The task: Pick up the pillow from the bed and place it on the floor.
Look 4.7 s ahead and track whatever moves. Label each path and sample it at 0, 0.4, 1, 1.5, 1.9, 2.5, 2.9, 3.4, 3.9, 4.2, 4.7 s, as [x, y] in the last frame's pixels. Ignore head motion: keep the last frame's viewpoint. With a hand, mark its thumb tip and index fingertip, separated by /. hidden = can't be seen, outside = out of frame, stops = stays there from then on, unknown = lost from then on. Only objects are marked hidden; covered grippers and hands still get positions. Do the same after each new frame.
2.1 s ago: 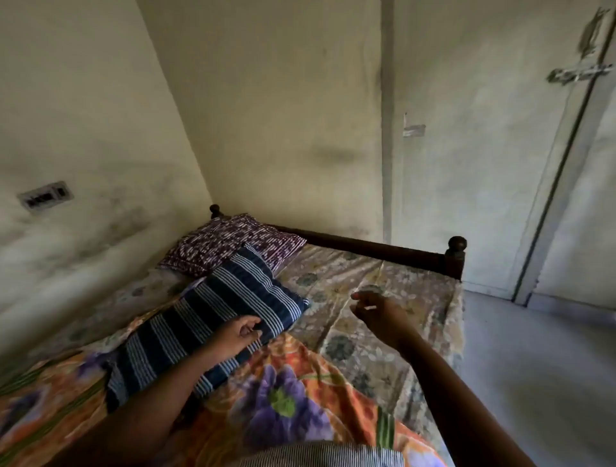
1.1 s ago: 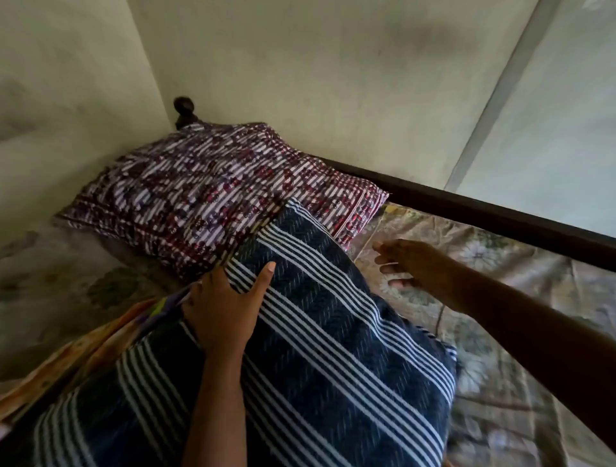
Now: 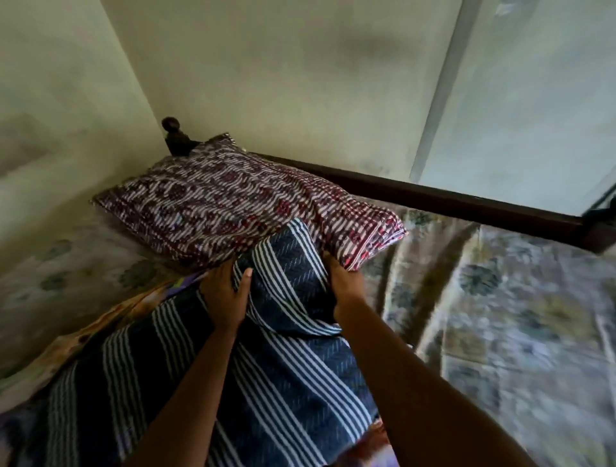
navy striped pillow: [236, 376] outside outside outside hidden hidden hidden hidden hidden hidden hidden
maroon patterned pillow: [241, 204] [339, 259] [356, 277] [510, 358] outside hidden hidden hidden hidden hidden hidden
left hand: [252, 262]/[238, 263] [398, 389]/[355, 317] [483, 428]/[412, 342] outside/[580, 439] unknown
right hand: [330, 254]/[341, 265] [444, 374]/[440, 367] [475, 362]/[453, 366] outside outside unknown

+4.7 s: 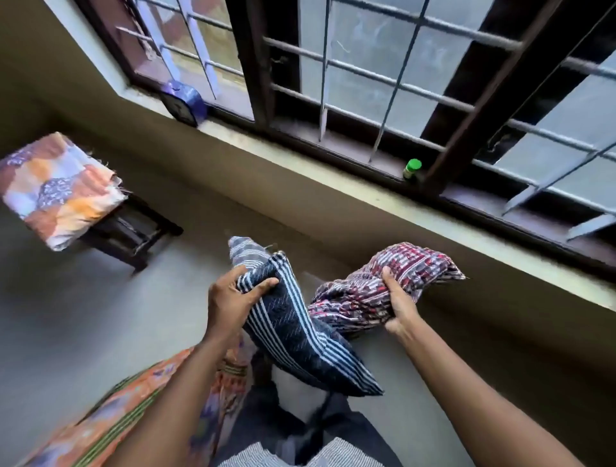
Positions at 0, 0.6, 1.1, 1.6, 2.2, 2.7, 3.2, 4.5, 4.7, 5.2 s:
navy striped pillow: [294, 327] [264, 342] [291, 325] [299, 308] [258, 243] [261, 272] [296, 306] [305, 288] [312, 289] [309, 285]
maroon patterned pillow: [375, 289] [290, 265] [232, 281] stops
left hand: [275, 277]/[262, 274] [226, 300]/[189, 301] [269, 286]/[247, 290] [255, 260]/[232, 275] [169, 214]/[166, 216] [260, 310]/[258, 305] [318, 365]/[310, 372] [306, 309]/[311, 310] [316, 307]/[320, 307] [288, 289]/[277, 301]
right hand: [376, 265]/[373, 281] [291, 229]/[283, 248] [319, 294]/[317, 282] [306, 315]/[315, 303] [232, 225]/[214, 219] [288, 284]/[269, 285] [341, 330]/[326, 326] [330, 267]/[334, 261] [339, 264]/[340, 257] [321, 292]/[314, 277]

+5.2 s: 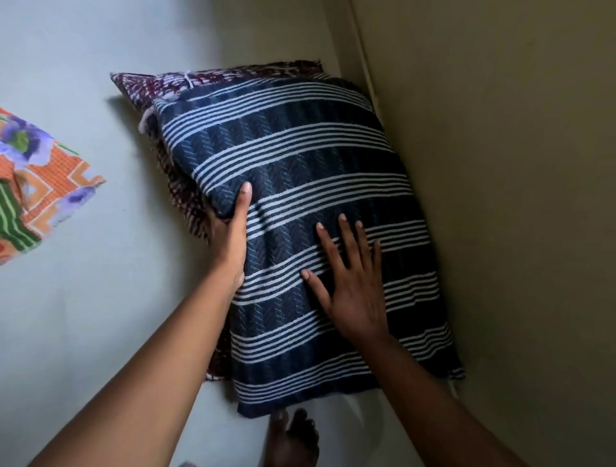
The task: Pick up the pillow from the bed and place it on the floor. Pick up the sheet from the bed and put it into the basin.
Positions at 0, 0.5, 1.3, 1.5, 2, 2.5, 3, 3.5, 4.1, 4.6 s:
navy striped pillow: [303, 236] [335, 188] stops
left hand: [250, 184]/[220, 194] [119, 293]/[128, 268] unknown
right hand: [308, 266]/[326, 224] [292, 325]/[299, 263] unknown

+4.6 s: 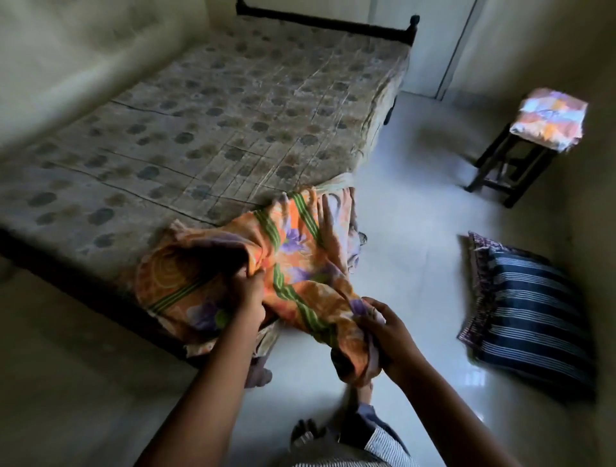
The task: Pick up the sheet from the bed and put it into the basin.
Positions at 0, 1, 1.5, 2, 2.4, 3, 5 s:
orange sheet with purple flowers: [269, 274] [284, 295] [321, 325] [485, 372] [563, 351] [520, 361] outside
left hand: [262, 271]/[261, 265] [285, 306]/[288, 313] [344, 275]/[314, 277] [441, 276]/[442, 279] [575, 423]/[546, 368] [494, 310]/[470, 329] outside
right hand: [350, 318]/[354, 304] [346, 322]/[338, 322] [362, 349]/[372, 331] [529, 411]/[537, 399] [583, 348]/[540, 345] [556, 387]/[574, 379] outside

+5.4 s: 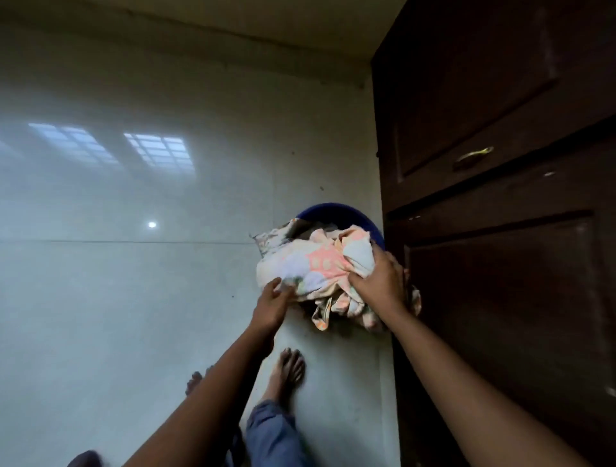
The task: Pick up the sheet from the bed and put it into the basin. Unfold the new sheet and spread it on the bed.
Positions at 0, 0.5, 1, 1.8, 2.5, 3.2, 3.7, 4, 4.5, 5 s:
orange sheet with purple flowers: [322, 274] [305, 263] [330, 249] [331, 253] [287, 284] hidden hidden hidden hidden hidden
left hand: [291, 284]/[283, 278] [266, 254]/[272, 267] [316, 260]/[318, 254] [284, 257]/[272, 248] outside unknown
right hand: [351, 271]/[372, 237] [326, 270]/[343, 249] [317, 266]/[310, 237] [317, 269]/[312, 247] [101, 359]/[112, 336] unknown

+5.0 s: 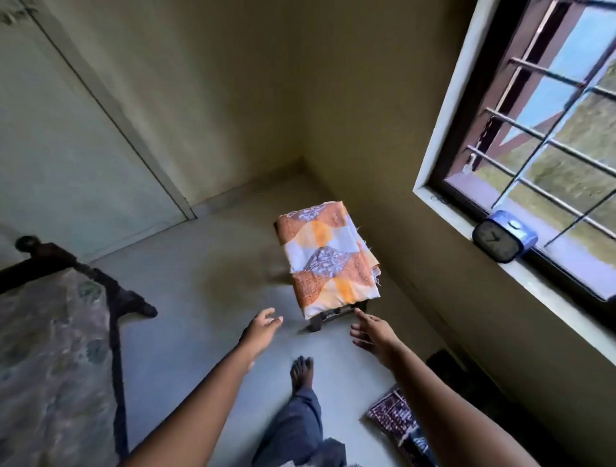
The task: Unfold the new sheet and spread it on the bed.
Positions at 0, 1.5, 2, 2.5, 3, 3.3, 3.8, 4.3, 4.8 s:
folded orange and white patterned sheet: [327, 258] [215, 374] outside outside outside outside outside outside outside
left hand: [278, 322]/[273, 315] [169, 405]/[162, 400] outside outside outside outside outside outside outside
right hand: [352, 315]/[351, 321] [253, 362]/[253, 370] outside outside outside outside outside outside outside

